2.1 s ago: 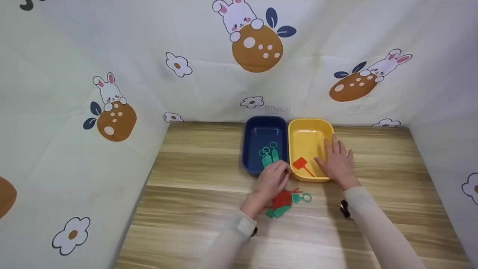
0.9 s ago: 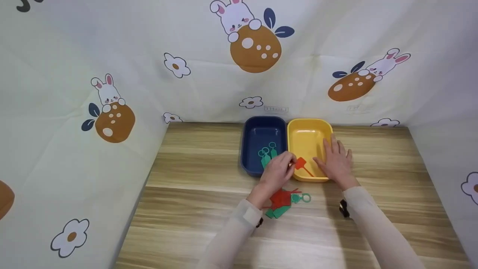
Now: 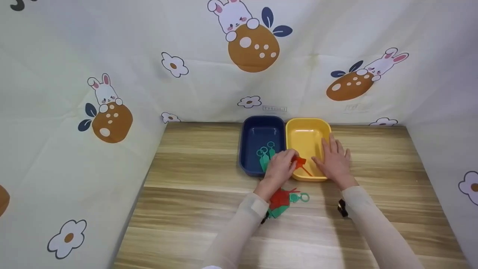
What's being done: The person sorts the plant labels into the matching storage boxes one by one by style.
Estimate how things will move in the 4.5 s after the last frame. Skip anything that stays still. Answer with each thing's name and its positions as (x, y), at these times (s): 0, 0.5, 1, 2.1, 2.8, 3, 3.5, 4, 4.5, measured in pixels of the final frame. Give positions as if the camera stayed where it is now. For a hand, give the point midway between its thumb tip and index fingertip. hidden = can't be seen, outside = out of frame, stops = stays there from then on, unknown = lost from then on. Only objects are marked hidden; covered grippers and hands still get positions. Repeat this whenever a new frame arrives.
red plant label tag: (298, 162) (301, 162) (307, 158) stops
left hand: (294, 161) (295, 161) (295, 160) (291, 162) (291, 163) (290, 165) (290, 168) (286, 175) (282, 180)

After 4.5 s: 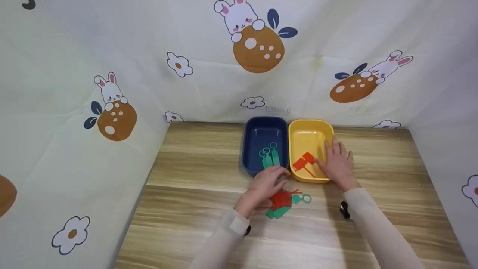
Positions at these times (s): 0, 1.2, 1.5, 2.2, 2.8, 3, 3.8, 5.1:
left hand: (285, 181) (278, 195) (277, 198) (271, 195) (263, 194) (263, 193) (263, 195) (266, 196)

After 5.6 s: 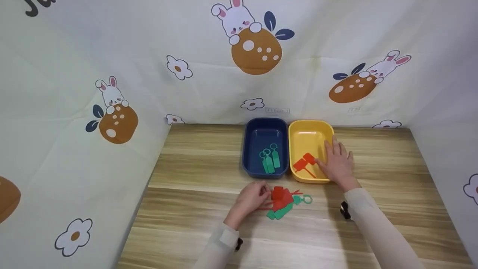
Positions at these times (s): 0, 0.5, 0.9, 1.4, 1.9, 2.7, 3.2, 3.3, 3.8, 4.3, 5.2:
red plant label tag: (278, 192) (279, 192) (279, 190) (280, 187) (281, 184) (286, 176) (291, 171) (292, 171) (299, 168) (303, 166) (308, 175)
left hand: (267, 196) (267, 195) (268, 194) (270, 190) (271, 186) (275, 178) (281, 173) (283, 172) (288, 170) (294, 169) (299, 172)

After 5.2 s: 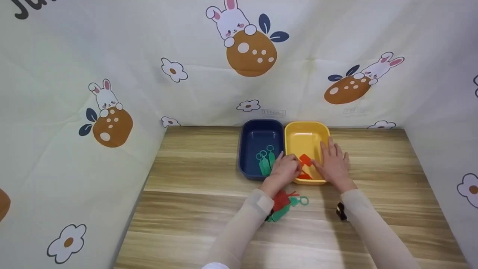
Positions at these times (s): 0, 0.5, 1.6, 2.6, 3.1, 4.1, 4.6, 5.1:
left hand: (296, 174) (297, 170) (298, 173) (277, 192) (269, 199) (267, 207) stops

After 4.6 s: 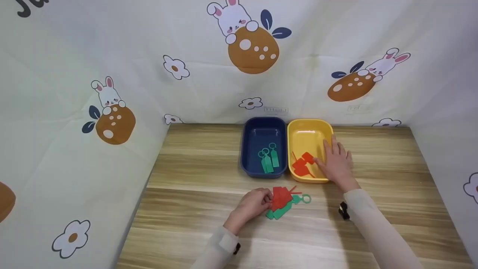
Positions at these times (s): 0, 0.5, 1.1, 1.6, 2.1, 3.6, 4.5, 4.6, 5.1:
red plant label tag: (285, 196) (285, 196) (285, 196) (285, 198) (286, 204) (288, 205) (291, 191) (293, 190) (298, 182)
left hand: (268, 206) (267, 205) (267, 206) (266, 206) (265, 206) (266, 201) (269, 187) (270, 185) (276, 177)

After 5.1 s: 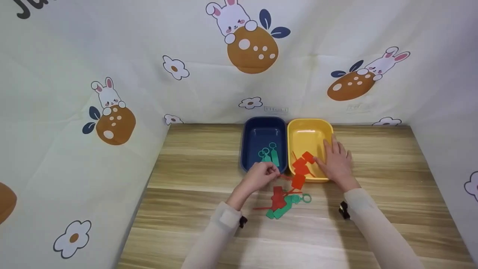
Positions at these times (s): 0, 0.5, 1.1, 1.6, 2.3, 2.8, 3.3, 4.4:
red plant label tag: (298, 182) (302, 167) (305, 158) (306, 160) (307, 170) stops
left hand: (276, 177) (280, 165) (284, 156) (288, 160) (294, 163) (295, 162) (296, 164) (291, 172)

